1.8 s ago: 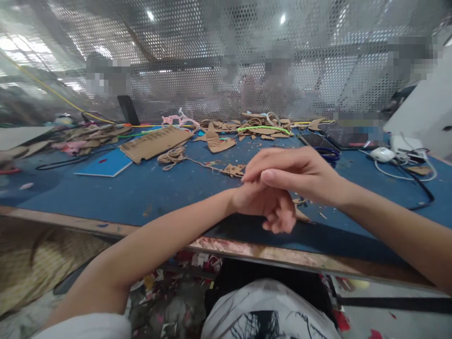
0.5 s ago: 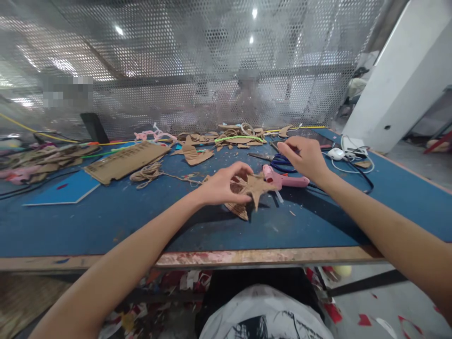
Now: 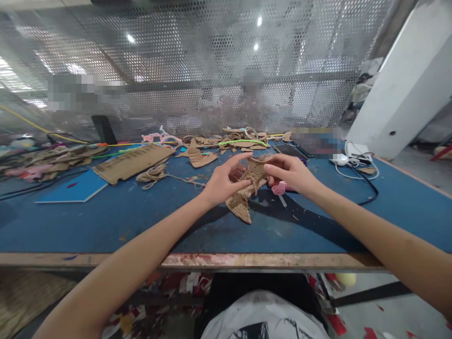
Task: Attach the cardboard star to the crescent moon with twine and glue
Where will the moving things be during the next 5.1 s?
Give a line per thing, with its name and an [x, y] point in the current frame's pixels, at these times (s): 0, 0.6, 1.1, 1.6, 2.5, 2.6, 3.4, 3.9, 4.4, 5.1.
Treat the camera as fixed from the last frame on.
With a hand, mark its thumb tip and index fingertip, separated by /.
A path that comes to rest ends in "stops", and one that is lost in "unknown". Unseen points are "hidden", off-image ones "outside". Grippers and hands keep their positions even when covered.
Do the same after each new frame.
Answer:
large cardboard star: [255, 172] [260, 186] [260, 188] [259, 195] [264, 201] [259, 196] [252, 206] [255, 207] [255, 206] [242, 182]
jute twine: [253, 165] [259, 163] [257, 171] [265, 179] [256, 168] [253, 163] [255, 174] [254, 172] [255, 170] [239, 157]
left hand: [252, 183]/[252, 156] [248, 188]/[256, 177] [249, 191]/[254, 184] [248, 201]/[261, 184] [264, 186]/[261, 187] [260, 181]/[257, 183] unknown
right hand: [263, 167]/[263, 168] [264, 169]/[269, 171] [262, 175]/[267, 176] [260, 174]/[265, 171] [260, 169]/[263, 171] [266, 165]/[269, 167] [267, 198]/[261, 192] [261, 190]/[263, 189] [260, 189]/[262, 187] [291, 180]/[282, 172]

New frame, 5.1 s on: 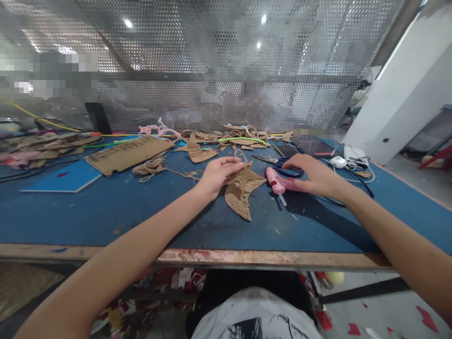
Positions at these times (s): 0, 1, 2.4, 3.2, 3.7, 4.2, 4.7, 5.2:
large cardboard star: [246, 178] [242, 181] [240, 178] [264, 153] [263, 161] stops
jute twine: [239, 154] [243, 157] [240, 155] [247, 161] [243, 161] [247, 164] stops
right hand: [290, 180]/[282, 171] [276, 188]/[277, 188] [282, 182]/[285, 184] [264, 161]/[267, 168] [265, 166]/[270, 176] stops

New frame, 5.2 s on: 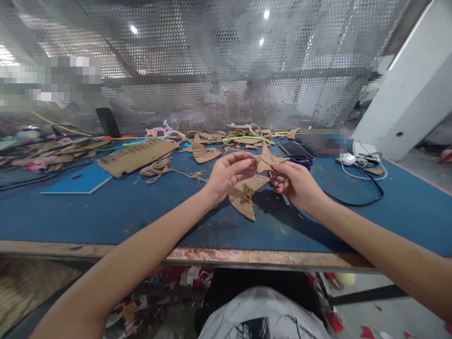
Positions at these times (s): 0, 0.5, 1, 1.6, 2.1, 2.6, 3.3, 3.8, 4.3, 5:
large cardboard star: [267, 161] [251, 156] [243, 162] [243, 164] [249, 174] [249, 175] [247, 174] [260, 196] [265, 192] [274, 200]
pink hot glue gun: [281, 187] [281, 187] [280, 180] [292, 161] [290, 174] [288, 177] [286, 180] [280, 184] stops
jute twine: [253, 161] [233, 149] [229, 152] [233, 150] [245, 154] [245, 154] [243, 154] [264, 174] [271, 178] [274, 179]
left hand: [253, 162]/[251, 158] [249, 162]/[243, 164] [242, 163]/[234, 164] [243, 162]/[238, 165] [251, 169]/[247, 174] [251, 169]/[244, 176] [248, 167]/[240, 173] [261, 187]/[261, 187] [266, 187]/[262, 182] [278, 194]/[276, 185]
right hand: [270, 165]/[276, 172] [273, 166]/[274, 164] [292, 190]/[283, 180] [291, 175]/[293, 165] [286, 181]/[293, 185] [284, 183]/[296, 188] [281, 186]/[293, 190] [285, 183]/[275, 156] [284, 178]/[281, 179] [281, 174]/[281, 179]

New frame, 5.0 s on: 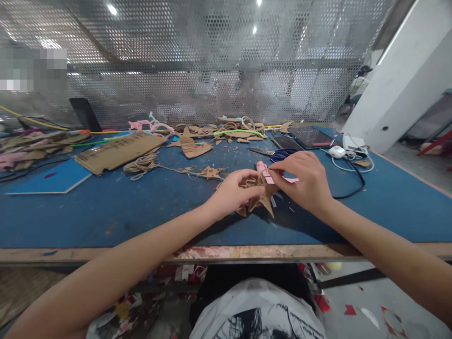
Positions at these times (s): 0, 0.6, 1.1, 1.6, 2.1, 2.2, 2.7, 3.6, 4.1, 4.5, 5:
large cardboard star: [264, 196] [261, 194] [259, 193] [260, 197] [260, 194] [258, 195] [261, 213] [255, 248] [254, 237] stops
jute twine: [265, 174] [264, 174] [263, 174] [264, 176] [263, 177] [261, 179] [257, 191] [238, 220] [242, 224] [243, 223] [244, 217]
twine-wrapped crescent moon: [241, 204] [241, 204] [241, 204] [241, 204] [241, 204] [241, 204] [236, 184] [232, 190] stops
left hand: [268, 190]/[266, 180] [263, 185]/[264, 182] [261, 182]/[257, 181] [263, 186]/[259, 183] [260, 183]/[257, 182] [258, 182]/[256, 181] [246, 207]/[245, 194] [235, 237]/[236, 217] [235, 235]/[233, 223] [235, 232]/[237, 223] [229, 237]/[237, 221]
right hand: [272, 169]/[272, 173] [273, 169]/[271, 172] [273, 169]/[272, 173] [271, 171]/[271, 178] [271, 175]/[270, 181] [269, 178]/[268, 184] [263, 187]/[260, 188] [243, 217]/[241, 220] [249, 223]/[249, 226] stops

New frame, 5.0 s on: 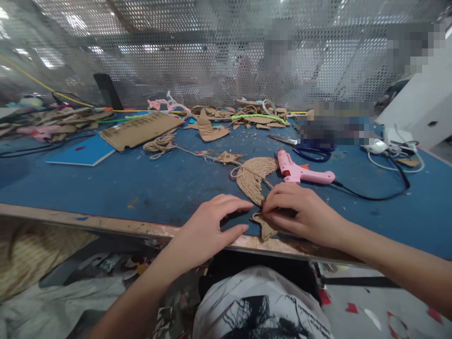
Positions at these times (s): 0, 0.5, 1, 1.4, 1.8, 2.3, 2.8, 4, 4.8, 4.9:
large cardboard star: [269, 227] [269, 229] [269, 229] [269, 230] [269, 230] [270, 230] [270, 230] [274, 226] [276, 222] [276, 221]
jute twine: [261, 206] [260, 209] [260, 210] [262, 209] [260, 213] [261, 213] [261, 214] [274, 194] [274, 187] [275, 186]
left hand: [245, 224]/[254, 209] [249, 222]/[256, 220] [250, 221]/[255, 224] [250, 220]/[254, 223] [249, 219]/[254, 224] [248, 219]/[253, 224] [247, 219]/[252, 224] [250, 218]/[249, 223] [250, 215]/[257, 218] [248, 211]/[257, 215]
right hand: [267, 215]/[265, 219] [265, 216]/[263, 220] [265, 216]/[263, 221] [271, 216]/[267, 221] [271, 220]/[267, 225] [272, 217]/[270, 228] [271, 215]/[265, 223] [280, 199]/[275, 194] [290, 241]/[286, 214] [291, 240]/[288, 213]

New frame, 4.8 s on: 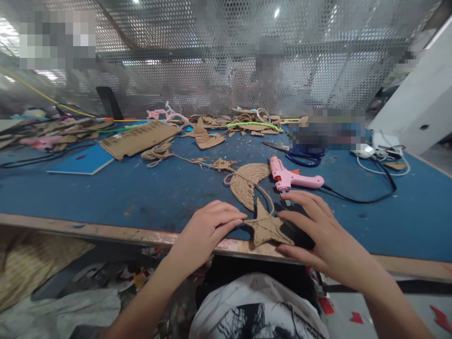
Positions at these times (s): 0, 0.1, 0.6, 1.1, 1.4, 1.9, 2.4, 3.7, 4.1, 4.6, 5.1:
large cardboard star: [267, 227] [268, 226] [278, 215] [263, 205] [261, 220] [251, 218] [259, 218] [246, 193] stops
pink hot glue gun: [290, 178] [290, 178] [290, 178] [290, 178] [290, 178] [290, 178] [290, 178] hidden [315, 205] [316, 202] [320, 197]
jute twine: [265, 193] [265, 192] [265, 192] [239, 188] [237, 191] [265, 205] [260, 196] [196, 215] stops
left hand: [241, 220]/[249, 224] [240, 216]/[249, 220] [229, 200]/[226, 198] [264, 206]/[244, 190] [263, 214]/[238, 195] [257, 214]/[229, 191] [262, 211]/[243, 186] [245, 191]/[231, 185] [251, 194]/[235, 186] [249, 193]/[233, 186] [247, 193]/[232, 185]
right hand: [281, 246]/[278, 220] [283, 245]/[279, 218] [290, 232]/[292, 209] [266, 233]/[282, 209] [290, 225]/[296, 176] [283, 214]/[280, 212] [265, 190]/[267, 194] unknown

